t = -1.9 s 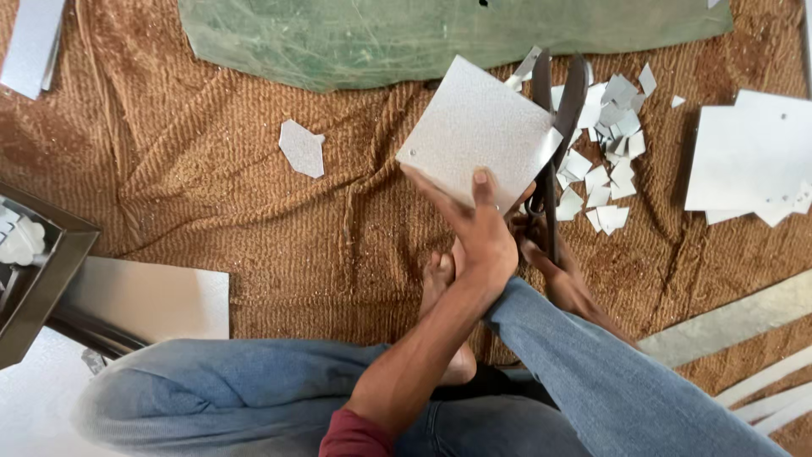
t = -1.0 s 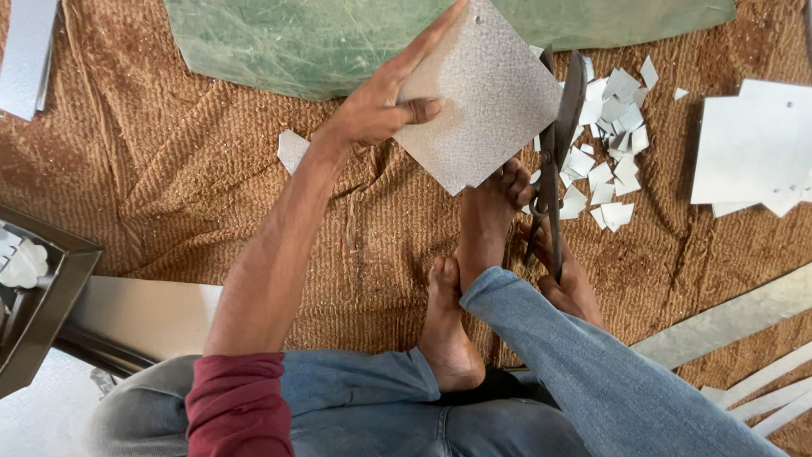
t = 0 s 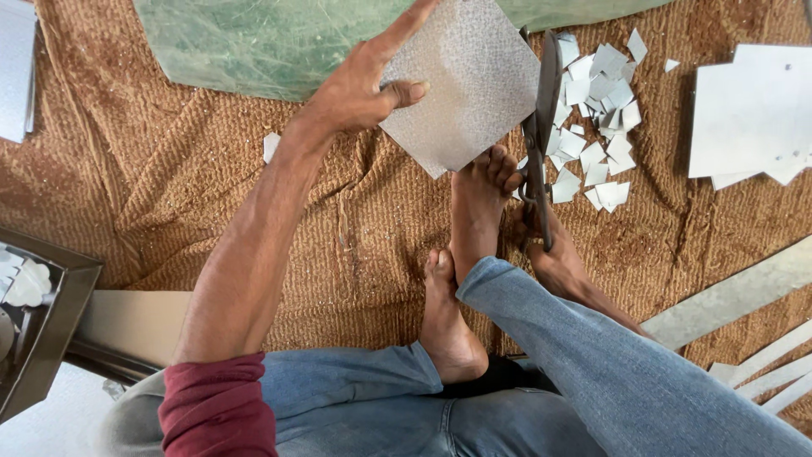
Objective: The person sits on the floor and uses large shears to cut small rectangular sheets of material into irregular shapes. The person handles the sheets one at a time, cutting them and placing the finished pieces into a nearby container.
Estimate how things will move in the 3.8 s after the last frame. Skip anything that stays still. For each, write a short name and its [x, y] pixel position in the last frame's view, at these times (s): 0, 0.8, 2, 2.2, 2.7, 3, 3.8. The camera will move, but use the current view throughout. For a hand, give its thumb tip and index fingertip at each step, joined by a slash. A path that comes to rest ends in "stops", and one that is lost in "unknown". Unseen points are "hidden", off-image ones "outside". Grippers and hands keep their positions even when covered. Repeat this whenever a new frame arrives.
square silver metal sheet: [462, 86] [463, 125] [317, 104] [326, 110] outside [499, 35] [506, 40]
left hand: [432, 100]/[432, 11] [441, 146]/[418, 58] [344, 111]/[252, 52] [328, 106]/[253, 48] outside outside [469, 2]/outside
right hand: [529, 234]/[516, 219] [529, 264]/[540, 197] [516, 215]/[510, 203] [527, 232]/[522, 196] [544, 254]/[536, 204] [547, 265]/[532, 208] [535, 244]/[519, 213]

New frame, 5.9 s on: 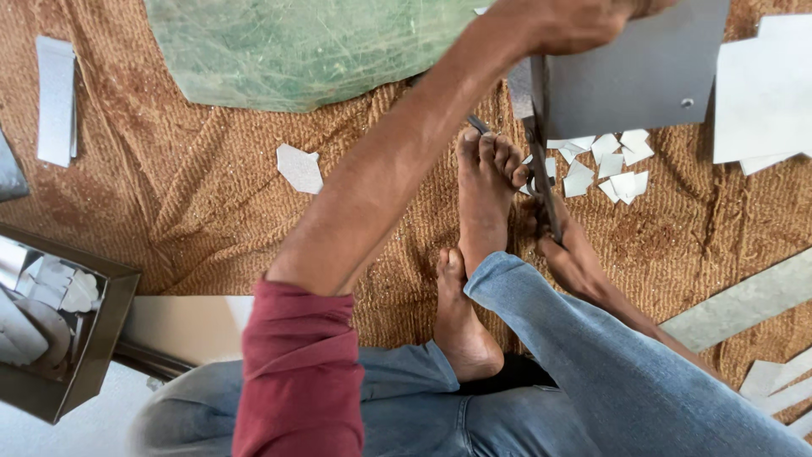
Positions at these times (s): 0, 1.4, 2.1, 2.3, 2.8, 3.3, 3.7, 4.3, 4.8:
square silver metal sheet: hidden [562, 27] [567, 45] [567, 45] [570, 46] [559, 39] [534, 39] [534, 51] [491, 102]
large dark metal shears: [539, 152] [545, 134] [547, 136] [548, 138] [552, 137] [549, 134] [545, 140] [549, 150] [547, 169]
right hand: [539, 233]/[528, 211] [544, 227]/[531, 205] [547, 255]/[527, 210] [550, 257]/[529, 218] [551, 221]/[535, 217] [554, 230]/[538, 218] [552, 229]/[538, 217] [563, 264]/[554, 193] [550, 256]/[540, 191]

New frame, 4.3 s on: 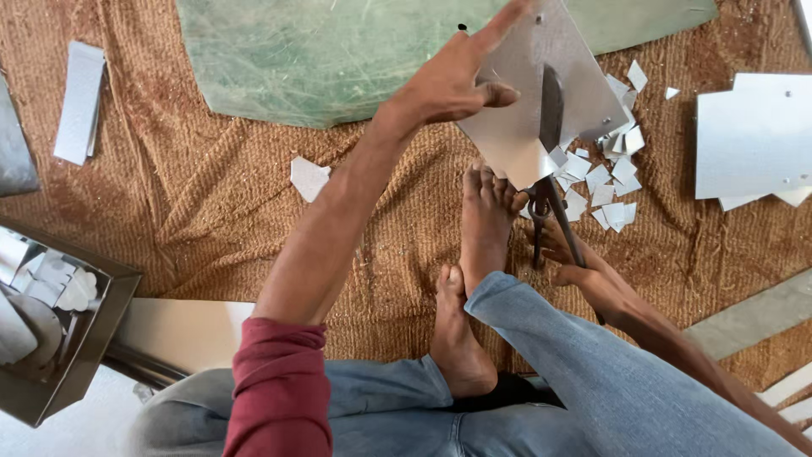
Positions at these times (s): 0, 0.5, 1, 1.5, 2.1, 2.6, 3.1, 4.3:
square silver metal sheet: [538, 91] [498, 133] [505, 140] [540, 103] [503, 138] [508, 143] [516, 138] [502, 155]
large dark metal shears: [547, 180] [545, 197] [555, 202] [550, 188] [553, 203] [555, 211] [553, 213] [556, 139]
left hand: [517, 97]/outside [503, 161]/[416, 118] [508, 170]/[420, 163] [512, 105]/[509, 12] [504, 165]/[416, 150] [508, 178]/[431, 176] [508, 180]/[429, 175] [493, 181]/[419, 155]
right hand: [557, 287]/[550, 220] [546, 278]/[536, 218] [552, 280]/[535, 225] [556, 288]/[553, 222] [551, 279]/[531, 219] [548, 270]/[536, 246] [551, 251]/[534, 239] [549, 274]/[542, 222]

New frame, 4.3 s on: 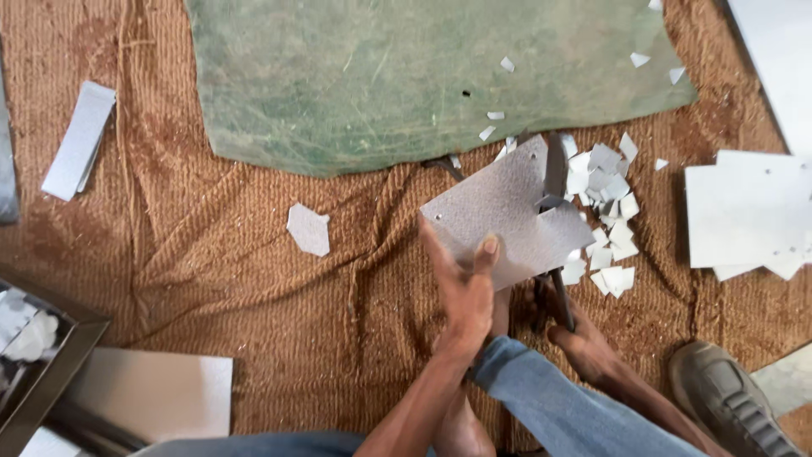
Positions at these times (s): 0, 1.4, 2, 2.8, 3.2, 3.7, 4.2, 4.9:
square silver metal sheet: [505, 216] [510, 144] [503, 194] [500, 208] [532, 226] [510, 234] [534, 248] [499, 231]
large dark metal shears: [554, 203] [543, 227] [542, 248] [538, 224] [538, 189] [543, 220] [540, 195] [538, 216]
left hand: [496, 241]/[421, 211] [485, 146]/[533, 48] [488, 209]/[429, 151] [489, 212]/[443, 132] [525, 242]/[481, 214] [490, 240]/[458, 204] [523, 260]/[480, 243] [483, 235]/[447, 193]
right hand: [550, 339]/[541, 283] [539, 306]/[529, 303] [534, 307]/[528, 301] [532, 313]/[527, 302] [527, 300]/[527, 297] [550, 332]/[559, 290] [546, 338]/[536, 298] [536, 321]/[531, 302]

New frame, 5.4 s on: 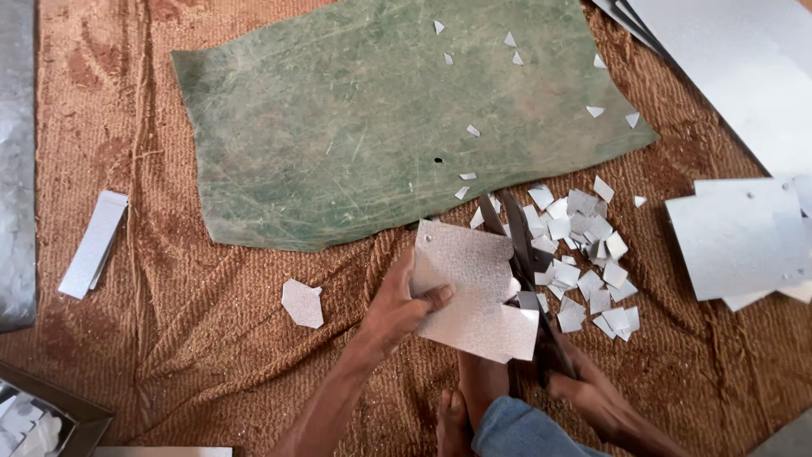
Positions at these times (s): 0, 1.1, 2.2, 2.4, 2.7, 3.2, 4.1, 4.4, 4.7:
square silver metal sheet: [472, 289] [449, 238] [455, 252] [490, 286] [460, 254] [466, 267] [468, 283] [450, 261] [446, 225]
large dark metal shears: [528, 282] [521, 286] [524, 287] [520, 251] [528, 281] [530, 287] [527, 289] [525, 286] [525, 279]
left hand: [455, 291]/[426, 246] [443, 227]/[471, 163] [454, 243]/[474, 176] [481, 280]/[460, 208] [459, 251]/[467, 183] [464, 263]/[457, 193] [464, 281]/[465, 206] [453, 252]/[478, 196] [449, 202]/[485, 171]
right hand: [553, 390]/[541, 323] [545, 381]/[541, 328] [535, 374]/[526, 331] [541, 378]/[535, 325] [545, 379]/[541, 329] [549, 389]/[534, 330] [540, 368]/[523, 338] [546, 367]/[528, 341] [547, 361]/[529, 348]

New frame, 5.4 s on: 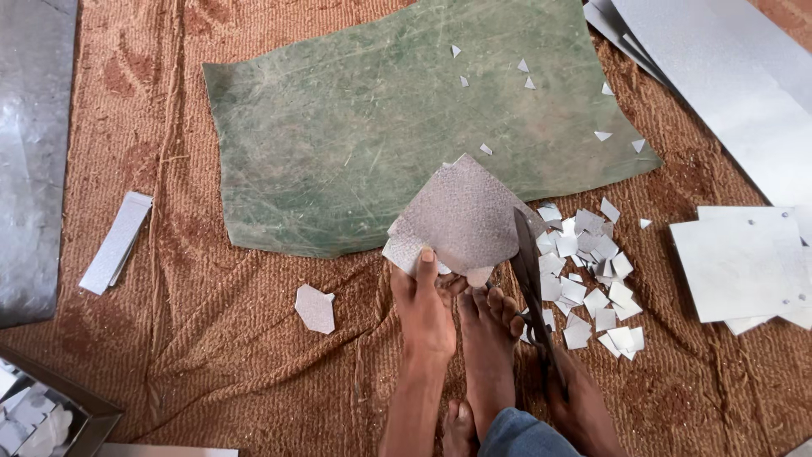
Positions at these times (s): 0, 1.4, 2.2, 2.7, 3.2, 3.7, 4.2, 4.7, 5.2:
square silver metal sheet: [463, 222] [512, 198] [485, 230] [481, 237] [497, 269] [485, 267] [488, 276] [474, 245] [478, 230]
large dark metal shears: [534, 300] [536, 298] [540, 299] [538, 299] [547, 316] [542, 303] [546, 306] [539, 297] [539, 298]
left hand: [430, 255]/[414, 257] [467, 189]/[449, 161] [450, 249]/[441, 237] [450, 260]/[443, 256] [497, 309]/[483, 298] [475, 303]/[467, 302] [478, 311]/[475, 307] [443, 266]/[431, 264] [466, 241]/[420, 220]
right hand: [545, 375]/[540, 347] [547, 376]/[536, 375] [562, 390]/[552, 351] [541, 369]/[538, 375] [545, 373]/[538, 367] [557, 398]/[549, 350] [551, 387]/[535, 362] [548, 379]/[536, 371] [545, 377]/[535, 368]

